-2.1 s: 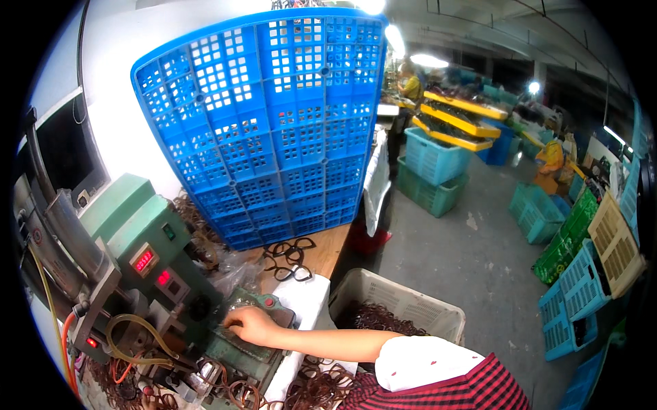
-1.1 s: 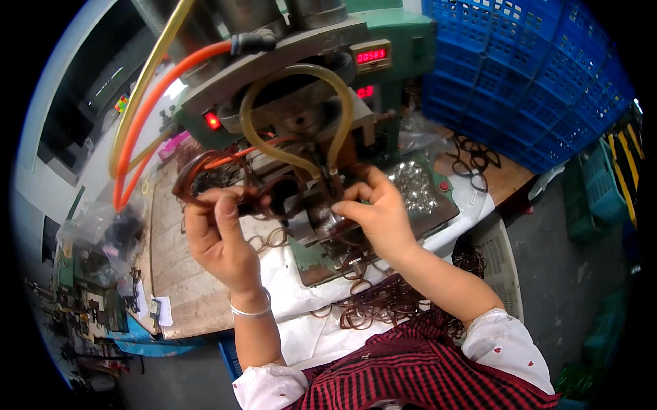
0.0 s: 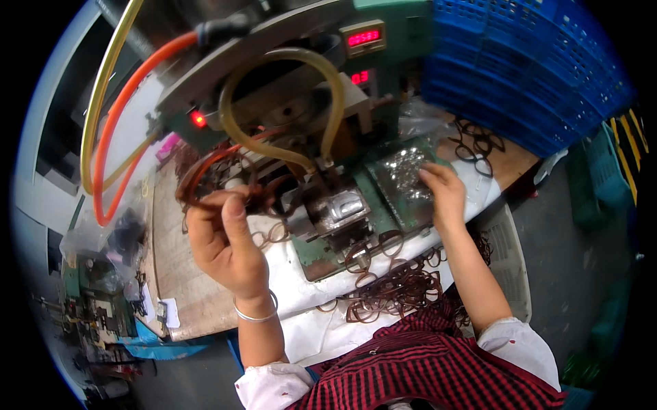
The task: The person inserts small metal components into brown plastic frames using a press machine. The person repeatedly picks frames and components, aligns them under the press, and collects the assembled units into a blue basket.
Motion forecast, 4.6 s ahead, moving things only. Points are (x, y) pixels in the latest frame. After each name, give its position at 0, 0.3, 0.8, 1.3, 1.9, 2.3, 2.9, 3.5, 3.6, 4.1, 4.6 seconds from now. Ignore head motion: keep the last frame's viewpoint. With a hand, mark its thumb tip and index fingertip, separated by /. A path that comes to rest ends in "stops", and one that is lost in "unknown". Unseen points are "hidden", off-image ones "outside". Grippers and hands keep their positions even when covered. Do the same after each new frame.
brown plastic eyeglass frame: (234, 187) (239, 231) (251, 229) (377, 253) (370, 246) (370, 246) (370, 246) hidden hidden hidden hidden
brown plastic eyeglass frame: hidden hidden hidden hidden hidden hidden (221, 255) (382, 246) (379, 246) (382, 238) (382, 238)
left hand: (230, 206)/(232, 199) (221, 250)/(221, 238) (256, 236)/(252, 232) (363, 256)/(367, 255) (283, 246)/(280, 233) (216, 208)/(210, 200) (218, 251)/(215, 246) (374, 264)/(362, 265) (373, 263)/(361, 264) (342, 282)/(337, 276) (223, 232)/(217, 226)
right hand: (422, 172)/(420, 165) (353, 194)/(355, 173) (366, 229)/(361, 176) (418, 176)/(421, 170) (408, 168)/(407, 163) (423, 173)/(422, 165) (348, 191)/(350, 159) (418, 180)/(420, 170) (420, 172)/(424, 166) (393, 168)/(395, 164) (411, 170)/(410, 163)

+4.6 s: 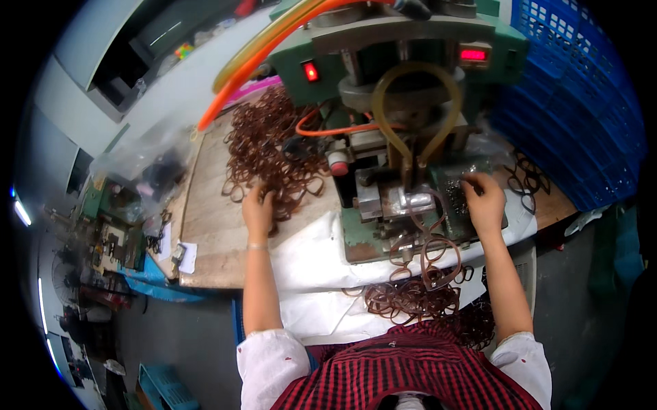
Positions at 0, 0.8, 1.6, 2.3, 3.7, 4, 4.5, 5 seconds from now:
brown plastic eyeglass frame: (265, 195) (288, 158) (426, 249) (432, 239) hidden hidden hidden hidden
brown plastic eyeglass frame: hidden hidden hidden hidden (303, 158) (329, 202) (417, 250) (430, 243)
left hand: (270, 194)/(266, 186) (311, 175)/(305, 166) (420, 243)/(426, 245) (287, 178)/(273, 179) (302, 173)/(301, 165) (354, 205)/(344, 204) (420, 243)/(425, 241) (287, 236)/(282, 230)
right hand: (469, 185)/(470, 179) (413, 189)/(422, 159) (453, 195)/(453, 185) (465, 184)/(465, 177) (408, 191)/(422, 165) (413, 209)/(426, 170) (445, 238)/(445, 233) (456, 217)/(459, 211)

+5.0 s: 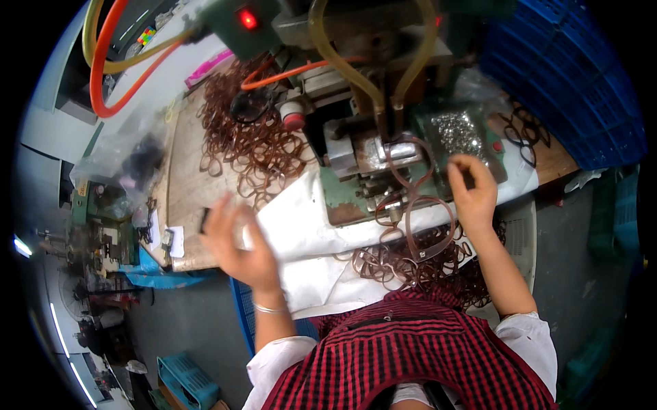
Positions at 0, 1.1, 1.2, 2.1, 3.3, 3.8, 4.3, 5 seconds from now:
brown plastic eyeglass frame: hidden (249, 106) (244, 101) (404, 188) (409, 202) hidden hidden hidden
brown plastic eyeglass frame: hidden hidden hidden hidden (252, 180) (301, 156) (420, 204) (419, 199)
left hand: (257, 207)/(250, 202) (250, 124)/(249, 108) (258, 131)/(257, 120) (396, 205)/(403, 196) (243, 170)/(257, 169) (323, 168)/(319, 151) (411, 201)/(429, 197) (231, 184)/(230, 178)
right hand: (449, 168)/(451, 162) (392, 137)/(403, 100) (393, 144)/(405, 103) (428, 136)/(427, 122) (406, 136)/(412, 101) (415, 155)/(420, 114) (462, 133)/(466, 132) (443, 127)/(444, 122)

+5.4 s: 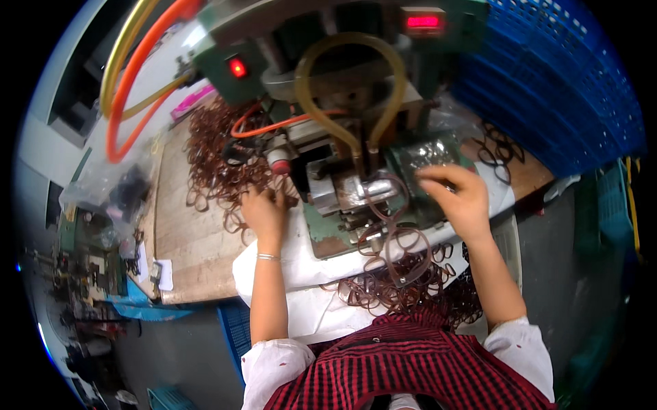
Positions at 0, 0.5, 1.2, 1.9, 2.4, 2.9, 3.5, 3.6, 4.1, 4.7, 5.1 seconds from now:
brown plastic eyeglass frame: (271, 195) (238, 163) (397, 236) (394, 227) (394, 227) hidden hidden hidden hidden hidden hidden
brown plastic eyeglass frame: hidden hidden hidden hidden hidden (266, 189) (393, 233) stops
left hand: (280, 192)/(273, 195) (239, 178)/(237, 165) (386, 233)/(395, 232) (235, 181)/(234, 176) (277, 199)/(281, 196) (269, 199)/(275, 190) (387, 241)/(384, 233) (389, 234)/(389, 228) (314, 260)/(314, 254) (270, 197)/(266, 192) (261, 196)/(262, 190)
right hand: (425, 185)/(422, 173) (371, 172)/(380, 136) (429, 175)/(431, 167) (420, 163)/(419, 155) (424, 184)/(420, 172) (367, 172)/(373, 140) (437, 167)/(442, 161) (440, 162)/(445, 159) (448, 170)/(448, 164) (450, 176)/(450, 169) (381, 168)/(387, 141)

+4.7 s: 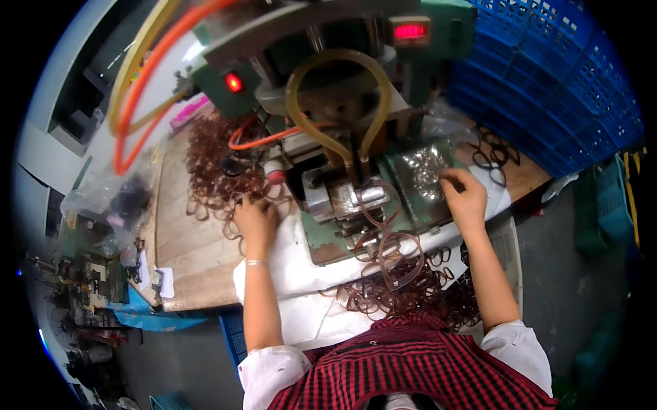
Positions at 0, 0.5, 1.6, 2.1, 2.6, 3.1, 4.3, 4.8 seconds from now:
brown plastic eyeglass frame: hidden (261, 209) (398, 238) (390, 235) (390, 235) (390, 235) hidden hidden
brown plastic eyeglass frame: hidden hidden hidden hidden hidden (226, 175) (355, 231) (351, 213)
left hand: (270, 205)/(265, 200) (260, 205)/(262, 199) (388, 240)/(393, 238) (226, 193)/(221, 188) (243, 191)/(234, 191) (238, 178)/(237, 178) (338, 263)/(332, 250) (370, 237)/(373, 230)
right hand: (446, 182)/(446, 175) (375, 176)/(382, 149) (440, 165)/(440, 161) (426, 173)/(425, 165) (446, 198)/(445, 189) (368, 181)/(371, 148) (422, 174)/(423, 169) (413, 169)/(414, 162)

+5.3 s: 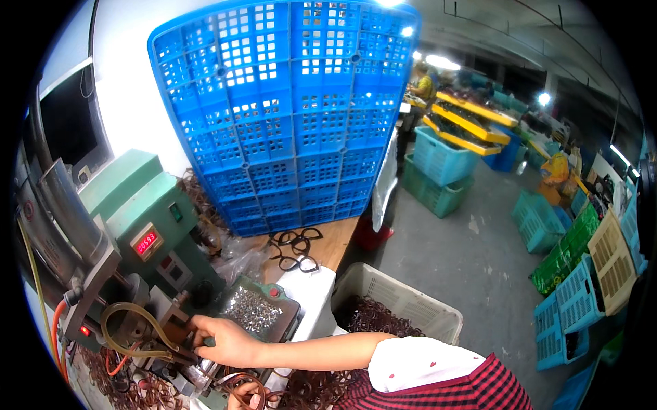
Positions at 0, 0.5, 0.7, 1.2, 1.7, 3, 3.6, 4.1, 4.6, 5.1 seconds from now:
brown plastic eyeglass frame: (240, 387) (256, 392) (264, 393) (273, 374) (272, 355) hidden hidden hidden hidden hidden
brown plastic eyeglass frame: hidden hidden hidden hidden hidden (115, 393) (237, 385) (233, 382) stops
left hand: (257, 390)/(251, 381) outside/(225, 409) (252, 399)/(245, 389) (248, 391)/(247, 373) unknown
right hand: (201, 347)/(193, 330) (210, 374)/(186, 345) (273, 326)/(266, 311) (253, 319)/(245, 312) (248, 304)/(244, 298) (205, 362)/(191, 331) (253, 299)/(252, 294) (251, 307)/(247, 300) (279, 310)/(274, 305) (204, 347)/(193, 326)

